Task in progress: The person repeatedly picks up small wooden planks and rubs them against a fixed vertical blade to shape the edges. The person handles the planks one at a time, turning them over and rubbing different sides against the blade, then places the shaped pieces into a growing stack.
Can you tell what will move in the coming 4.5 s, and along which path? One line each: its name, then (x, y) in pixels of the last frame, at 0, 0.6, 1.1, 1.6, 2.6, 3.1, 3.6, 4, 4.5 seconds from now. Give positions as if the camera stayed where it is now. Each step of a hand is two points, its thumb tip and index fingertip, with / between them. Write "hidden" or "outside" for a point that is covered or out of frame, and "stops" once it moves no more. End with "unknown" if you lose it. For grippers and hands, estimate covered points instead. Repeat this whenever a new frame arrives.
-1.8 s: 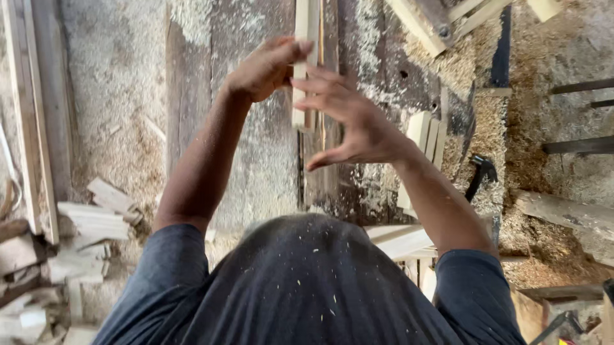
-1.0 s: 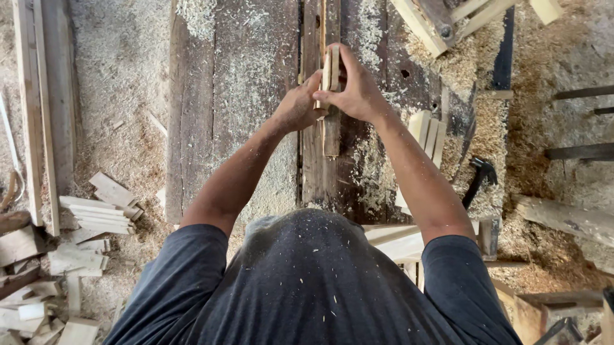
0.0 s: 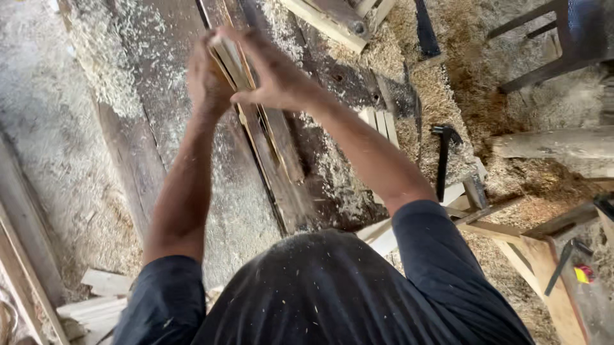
short pale wooden plank: (230, 65) outside hidden hidden hidden hidden hidden hidden hidden
short pale wooden plank: (369, 129) (362, 130) (302, 160) (235, 120) (242, 95) (235, 75) (218, 78) (240, 99) (245, 91)
left hand: (230, 58)/(216, 43) (146, 341)/outside (265, 223)/(230, 187) (267, 156)/(266, 123) (262, 129)/(244, 97) (256, 113)/(243, 82) (239, 122)/(236, 89) (266, 134)/(247, 91) (266, 125)/(244, 92)
right hand: (240, 94)/(238, 29) (353, 90)/(364, 79) (310, 100)/(319, 84) (223, 114)/(227, 77) (241, 120)/(232, 74) (231, 115)/(229, 47) (239, 136)/(218, 95) (233, 128)/(227, 79) (241, 122)/(235, 79)

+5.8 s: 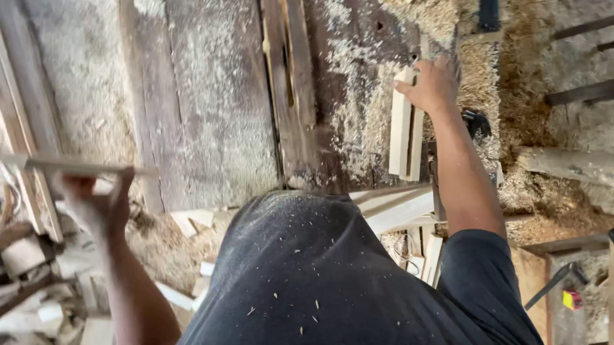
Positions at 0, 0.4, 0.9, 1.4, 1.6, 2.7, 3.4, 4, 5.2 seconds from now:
short pale wooden plank: (82, 167) (172, 318) hidden hidden hidden hidden hidden hidden hidden
short pale wooden plank: (401, 123) (385, 102) (285, 111) (283, 74) (289, 73) (276, 58) (272, 35) (260, 68) (280, 55)
left hand: (129, 172)/(80, 164) (164, 287)/(131, 307) (311, 167)/(310, 118) (290, 105)/(290, 73) (288, 106)/(287, 81) (289, 96)/(273, 54) (288, 77)/(274, 31) (264, 98)/(264, 42) (290, 98)/(274, 53)
right hand: (395, 84)/(420, 70) (397, 59)/(406, 51) (281, 72)/(296, 51) (269, 87)/(277, 34) (273, 80)/(284, 36) (265, 81)/(269, 19) (263, 59)/outside (271, 111)/(265, 31) (271, 81)/(274, 28)

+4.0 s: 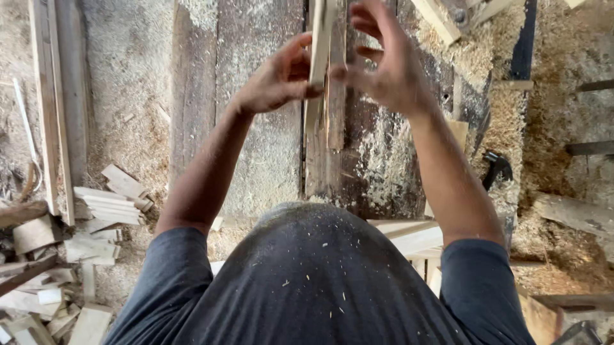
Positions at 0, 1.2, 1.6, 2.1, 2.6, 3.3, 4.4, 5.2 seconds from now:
short pale wooden plank: (319, 58) (332, 54) (308, 24) (108, 203) hidden hidden hidden hidden
short pale wooden plank: (455, 144) (455, 144) (455, 144) (435, 163) (378, 93) (326, 17) (337, 9) (329, 9)
left hand: (316, 87)/(322, 38) (331, 98)/(323, 55) (320, 46)/(303, 10) (127, 199)/(94, 206) (138, 247)/(129, 248) (328, 78)/(325, 35) (338, 67)/(329, 25) (330, 51)/(337, 22)
right hand: (328, 93)/(336, 20) (320, 76)/(331, 28) (330, 80)/(365, 12) (420, 141)/(445, 127) (406, 69)/(413, 41) (316, 37)/outside (328, 38)/outside (343, 47)/outside

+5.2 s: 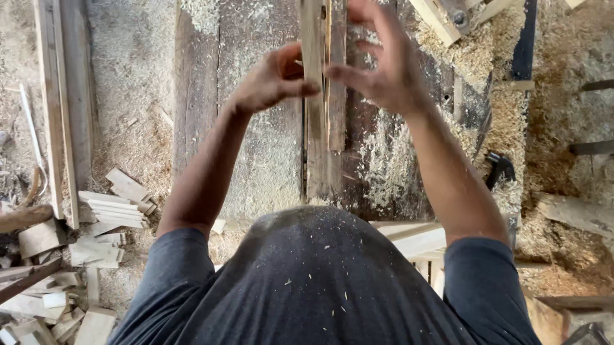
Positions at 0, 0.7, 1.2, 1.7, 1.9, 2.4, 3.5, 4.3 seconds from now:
short pale wooden plank: (313, 53) (323, 69) (328, 55) (324, 52) (309, 47) (119, 266) hidden hidden
bunch of pale wooden planks: hidden hidden hidden hidden hidden hidden (260, 201) (296, 222)
left hand: (315, 85)/(321, 56) (328, 105)/(319, 65) (327, 98)/(318, 56) (323, 74)/(320, 39) (307, 48)/(306, 5) (130, 244)/(113, 248) (304, 279)/(303, 277) (295, 250)/(287, 260)
right hand: (325, 89)/(331, 16) (313, 87)/(319, 42) (317, 76)/(324, 27) (316, 77)/(320, 22) (301, 108)/(303, 27) (300, 308)/(261, 277) (378, 233)/(379, 222) (311, 234)/(324, 211)

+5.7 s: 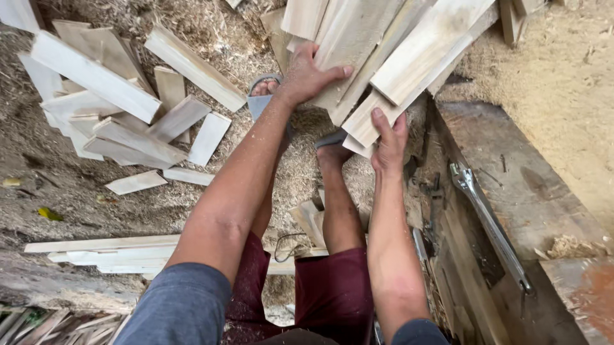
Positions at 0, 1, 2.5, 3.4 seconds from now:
bunch of pale wooden planks: (355, 48) (338, 125) hidden outside
bunch of pale wooden planks: (422, 58) (408, 121) outside (571, 323)
left hand: (348, 73)/(318, 49) (328, 146)/(322, 114) outside (508, 319)/(500, 286)
right hand: (376, 114)/(391, 96) (394, 151)/(370, 136) outside (497, 288)/(507, 297)

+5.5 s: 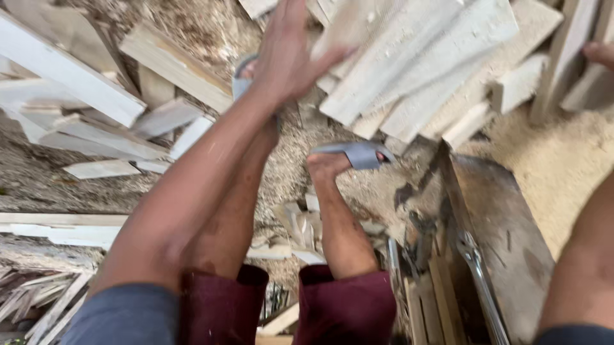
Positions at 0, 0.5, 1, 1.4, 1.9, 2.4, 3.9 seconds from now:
bunch of pale wooden planks: (360, 34) (359, 52) (350, 77) (289, 111) (254, 207) (509, 342) (515, 284)
bunch of pale wooden planks: (580, 58) outside (476, 74) (342, 98) (336, 221) outside (508, 304)
left hand: (354, 52)/outside (356, 99)/(345, 54) (346, 109)/(313, 76) (303, 136)/(292, 101) (256, 273)/(253, 240) outside (546, 336)/(545, 308)
right hand: (557, 44)/(597, 35) (579, 37)/outside (419, 97)/(473, 79) (328, 115)/(338, 96) (328, 267)/(321, 239) outside (506, 314)/(497, 299)

